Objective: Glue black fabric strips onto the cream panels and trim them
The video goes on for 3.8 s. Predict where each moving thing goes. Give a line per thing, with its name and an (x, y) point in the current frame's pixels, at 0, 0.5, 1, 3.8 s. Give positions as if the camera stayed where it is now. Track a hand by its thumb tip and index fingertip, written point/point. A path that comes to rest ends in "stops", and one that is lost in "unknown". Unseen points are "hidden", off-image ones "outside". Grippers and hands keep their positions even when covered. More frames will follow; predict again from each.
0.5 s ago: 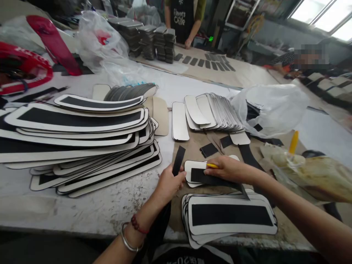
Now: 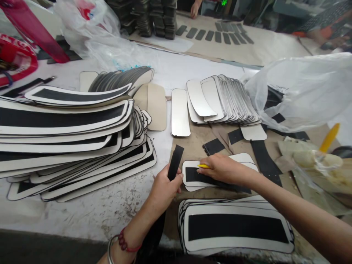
yellow-handled glue brush: (206, 166) (202, 167) (226, 168) outside
bunch of black fabric strips: (174, 164) (176, 164) (179, 164) (169, 201)
cream panel: (216, 178) (216, 177) (216, 176) (227, 202)
black fabric strip: (217, 180) (216, 179) (214, 178) (227, 202)
left hand: (184, 173)/(181, 173) (184, 173)/(181, 173) (187, 172)/(182, 171) (201, 224)/(182, 212)
right hand: (199, 171)/(205, 173) (198, 169)/(202, 170) (207, 175)/(211, 171) (329, 222)/(311, 222)

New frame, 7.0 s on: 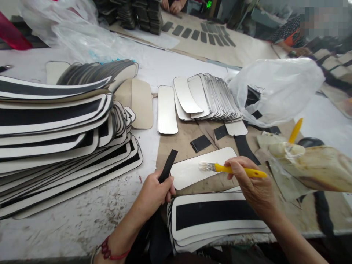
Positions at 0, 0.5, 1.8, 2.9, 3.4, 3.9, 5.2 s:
yellow-handled glue brush: (234, 170) (261, 164) (300, 188) (189, 164) (185, 166) (244, 158) (247, 148)
bunch of black fabric strips: (167, 167) (167, 167) (183, 235) (164, 168) (169, 167) stops
cream panel: (203, 168) (204, 170) (217, 191) (207, 166) (210, 167) (205, 169) (206, 169)
black fabric strip: hidden hidden (242, 166) (198, 174) (198, 176) (206, 169) (205, 169)
left hand: (176, 176)/(174, 185) (178, 176)/(173, 188) (213, 210)/(210, 221) (176, 175)/(173, 187) (178, 174)/(174, 182) (180, 175)/(172, 184) (181, 173)/(170, 190)
right hand: (234, 164)/(228, 168) (258, 160)/(255, 162) (296, 135)/(269, 146) (184, 172)/(187, 172) (185, 173)/(187, 170) (234, 159)/(238, 163) (241, 147)/(243, 150)

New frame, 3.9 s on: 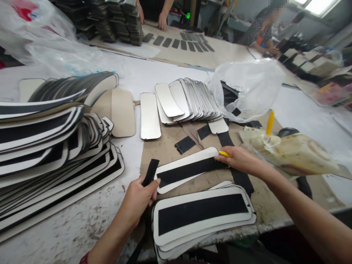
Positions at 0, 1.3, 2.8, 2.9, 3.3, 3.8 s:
yellow-handled glue brush: (225, 154) (228, 144) (287, 223) (289, 227) (290, 236) (284, 228)
bunch of black fabric strips: (150, 174) (151, 173) (126, 213) (124, 216) (121, 225) (136, 214)
cream panel: (188, 169) (187, 170) (204, 195) (204, 196) (210, 202) (202, 199)
black fabric strip: (190, 169) (185, 171) (203, 189) (203, 190) (209, 195) (201, 195)
left hand: (162, 178)/(155, 189) (164, 176)/(154, 195) (144, 213)/(144, 212) (144, 217)/(143, 219) (148, 221)/(145, 237) (162, 214)/(154, 220)
right hand: (216, 156)/(222, 160) (222, 144)/(226, 147) (256, 197)/(259, 201) (257, 197)/(260, 202) (270, 199)/(271, 210) (255, 200)/(259, 207)

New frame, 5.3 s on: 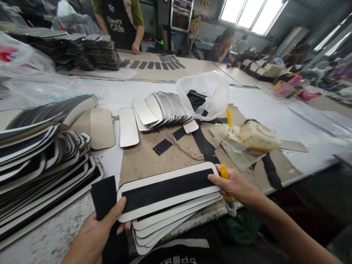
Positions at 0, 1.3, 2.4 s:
yellow-handled glue brush: (227, 187) (223, 162) (164, 149)
bunch of black fabric strips: (106, 202) (105, 172) (112, 154)
cream panel: (168, 191) (184, 198) (184, 198)
black fabric strip: (168, 190) (184, 200) (184, 200)
left hand: (133, 201)/(127, 213) (117, 169)/(121, 178) (124, 152)/(127, 161)
right hand: (208, 175)/(213, 180) (216, 163)/(215, 162) (150, 157)/(134, 154)

